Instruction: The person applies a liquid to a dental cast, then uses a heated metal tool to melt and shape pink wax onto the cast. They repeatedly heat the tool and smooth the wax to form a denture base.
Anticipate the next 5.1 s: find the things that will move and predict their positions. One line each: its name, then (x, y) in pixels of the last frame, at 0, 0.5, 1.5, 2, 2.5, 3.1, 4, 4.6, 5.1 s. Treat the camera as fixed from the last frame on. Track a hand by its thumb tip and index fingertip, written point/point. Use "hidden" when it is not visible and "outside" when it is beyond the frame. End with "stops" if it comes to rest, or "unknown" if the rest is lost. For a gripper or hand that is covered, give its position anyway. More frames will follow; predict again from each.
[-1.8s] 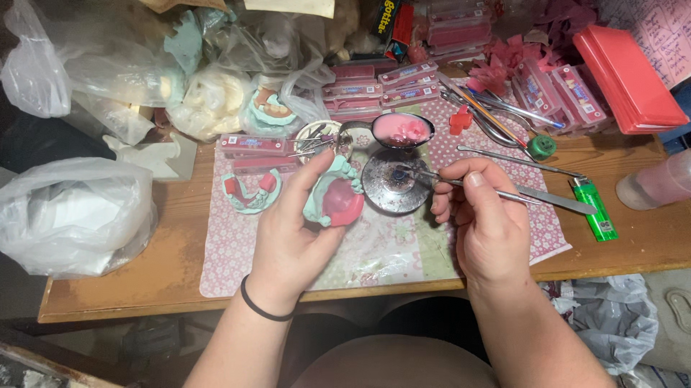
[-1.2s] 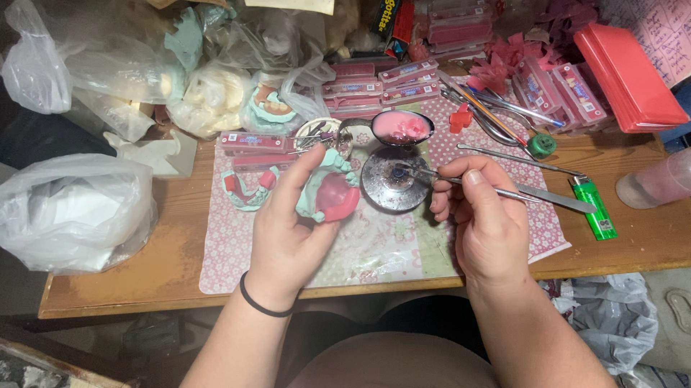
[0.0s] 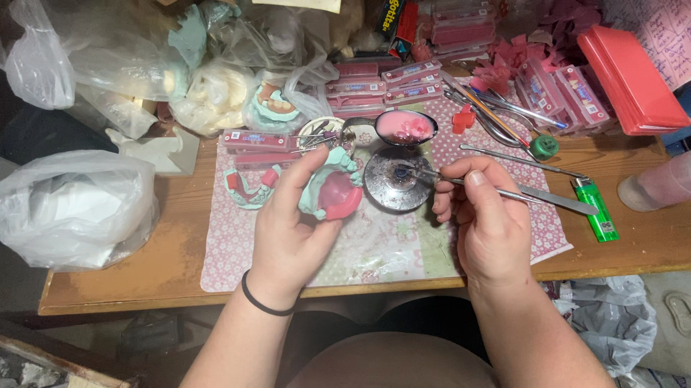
double-ended metal wax spatula: (471, 184) (468, 198) (431, 220) (431, 221) (434, 225) (423, 239) (426, 236) (467, 211) (490, 174)
left hand: (349, 207)/(322, 154) (341, 207)/(324, 155) (330, 220)/(341, 164) (343, 212)/(342, 163) (346, 211)/(342, 166) (343, 210)/(335, 167) (351, 211)/(334, 171) (356, 209)/(320, 162) (340, 214)/(309, 146)
right hand: (470, 174)/(451, 173) (461, 195)/(446, 182) (425, 224)/(404, 216) (424, 223)/(404, 217) (426, 226)/(405, 220) (422, 243)/(400, 231) (423, 243)/(403, 232) (458, 214)/(442, 192) (472, 170)/(465, 160)

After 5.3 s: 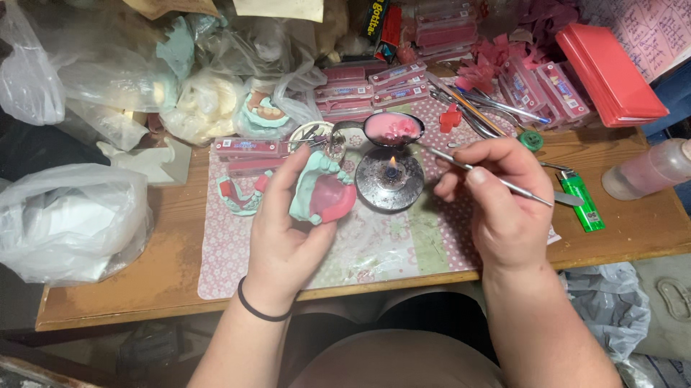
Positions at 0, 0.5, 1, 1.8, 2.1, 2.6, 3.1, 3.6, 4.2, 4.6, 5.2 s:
teal dental cast with pink wax palate and rim: (323, 191) (319, 197) (325, 194) (321, 203) (324, 205) (329, 208) (336, 213) (335, 212) (334, 210) (332, 206) (339, 212)
double-ended metal wax spatula: (484, 175) (448, 185) (450, 187) (450, 190) (450, 190) (453, 208) (417, 226) (414, 234) (458, 206) (451, 189) (424, 217)
left hand: (330, 215)/(300, 153) (343, 213)/(297, 151) (331, 221)/(306, 164) (327, 224)/(304, 174) (333, 224)/(313, 180) (333, 221)/(319, 189) (337, 226)/(330, 194) (334, 224)/(330, 192) (330, 228)/(328, 185) (332, 227)/(322, 166) (334, 234)/(338, 172)
right hand: (471, 169)/(463, 157) (445, 177)/(429, 175) (449, 181)/(430, 176) (448, 184)/(428, 180) (447, 185)/(428, 180) (443, 203)/(425, 198) (418, 232)/(401, 225) (413, 237)/(397, 230) (447, 199)/(438, 196) (447, 183)/(430, 179) (422, 222)/(409, 214)

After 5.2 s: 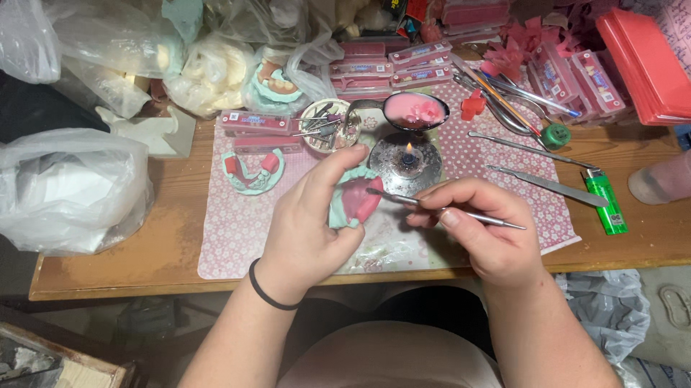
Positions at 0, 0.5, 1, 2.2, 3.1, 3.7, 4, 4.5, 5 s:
teal dental cast with pink wax palate and rim: (355, 197) (358, 201) (357, 203) (352, 200) (350, 200) (341, 189) (340, 188) (350, 191) (353, 193)
double-ended metal wax spatula: (446, 209) (453, 207) (450, 216) (433, 238) (451, 233) (478, 181) (478, 182) (443, 219) (450, 213)
left hand: (348, 220)/(358, 154) (347, 226)/(366, 158) (351, 222)/(365, 166) (352, 215)/(351, 173) (352, 210)/(344, 178) (353, 208)/(327, 157) (357, 205)/(326, 150) (351, 206)/(340, 136) (345, 217)/(353, 142)
right hand: (444, 214)/(430, 204) (453, 213)/(437, 204) (449, 219)/(432, 213) (429, 245)/(413, 235) (442, 235)/(421, 222) (475, 172)/(461, 168) (475, 173)/(462, 170) (437, 227)/(425, 214) (440, 218)/(432, 209)

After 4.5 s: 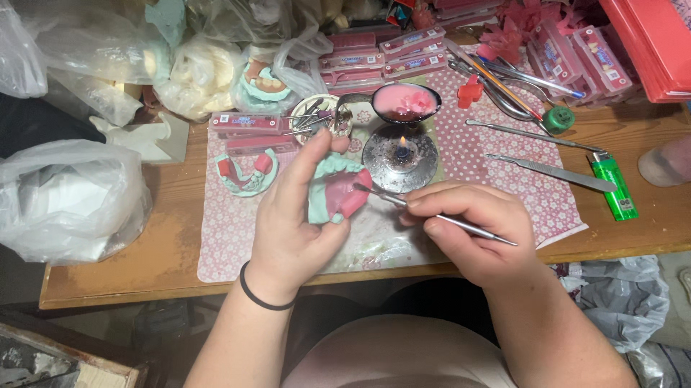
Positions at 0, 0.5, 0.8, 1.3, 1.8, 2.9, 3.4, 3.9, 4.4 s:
teal dental cast with pink wax palate and rim: (339, 190) (342, 191) (342, 194) (337, 194) (335, 194) (333, 190) (327, 182) (313, 174) (301, 164)
double-ended metal wax spatula: (435, 214) (442, 208) (438, 213) (419, 235) (418, 235) (462, 203) (486, 163) (492, 175) (478, 188)
left hand: (342, 205)/(323, 135) (336, 216)/(339, 139) (348, 202)/(342, 149) (340, 211)/(329, 159) (343, 203)/(326, 165) (335, 210)/(321, 155) (345, 205)/(307, 139) (342, 207)/(284, 129) (310, 196)/(294, 122)
right hand: (428, 223)/(416, 210) (432, 213)/(424, 204) (429, 217)/(418, 210) (413, 246)/(396, 231) (412, 246)/(398, 231) (451, 213)/(441, 191) (469, 159)/(465, 144) (492, 183)/(481, 166) (480, 205)/(463, 176)

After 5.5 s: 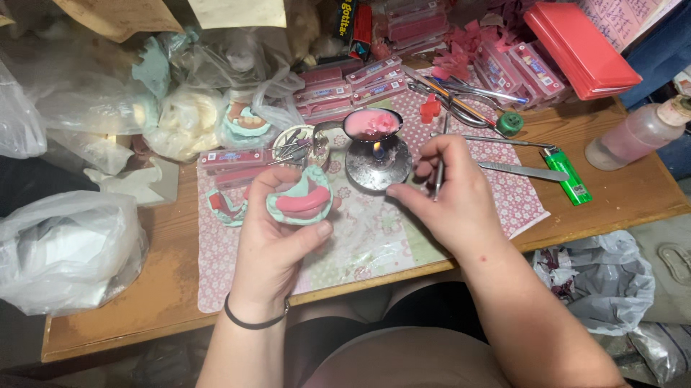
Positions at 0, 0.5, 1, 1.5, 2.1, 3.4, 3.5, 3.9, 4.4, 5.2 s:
teal dental cast with pink wax palate and rim: (300, 199) (315, 211) (326, 206) (333, 201) stops
double-ended metal wax spatula: (442, 157) (454, 164) (448, 134) (449, 135) (416, 182) (433, 163) (421, 179) (418, 189) (425, 183) (423, 188)
left hand: (330, 228)/(295, 180) (341, 231)/(317, 204) (343, 220)/(331, 207) (351, 218)/(333, 206) (357, 219)/(337, 215) (360, 220)/(336, 218) (362, 220)/(335, 216) (360, 221)/(337, 216) (351, 221)/(334, 215) (347, 220)/(335, 214)
right hand: (391, 192)/(424, 159) (462, 143)/(432, 148) (466, 119)/(449, 126) (454, 120)/(440, 129) (442, 171)/(424, 175) (461, 147)/(441, 156) (446, 171)/(426, 174) (434, 183)/(419, 185) (446, 171)/(429, 177) (445, 178)/(424, 180)

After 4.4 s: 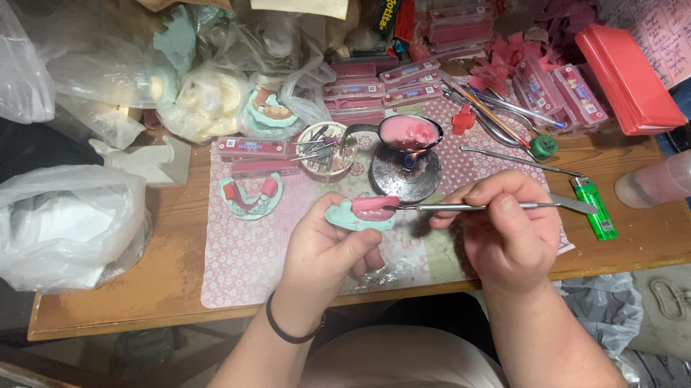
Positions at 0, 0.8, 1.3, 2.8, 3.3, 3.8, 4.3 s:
teal dental cast with pink wax palate and rim: (362, 213) (363, 214) (360, 212) (365, 236) stops
double-ended metal wax spatula: (470, 207) (467, 212) (472, 215) (471, 229) (471, 243) (469, 238) (463, 234)
left hand: (378, 233)/(359, 223) (376, 232)/(361, 223) (376, 234)/(354, 219) (365, 262)/(381, 237) (357, 259)/(374, 231) (353, 256)/(375, 226) (363, 260)/(382, 226)
right hand: (496, 199)/(474, 200) (495, 206)/(466, 203) (496, 213)/(472, 208) (514, 240)/(476, 225) (502, 250)/(474, 243) (498, 243)/(476, 235) (501, 241)/(467, 231)

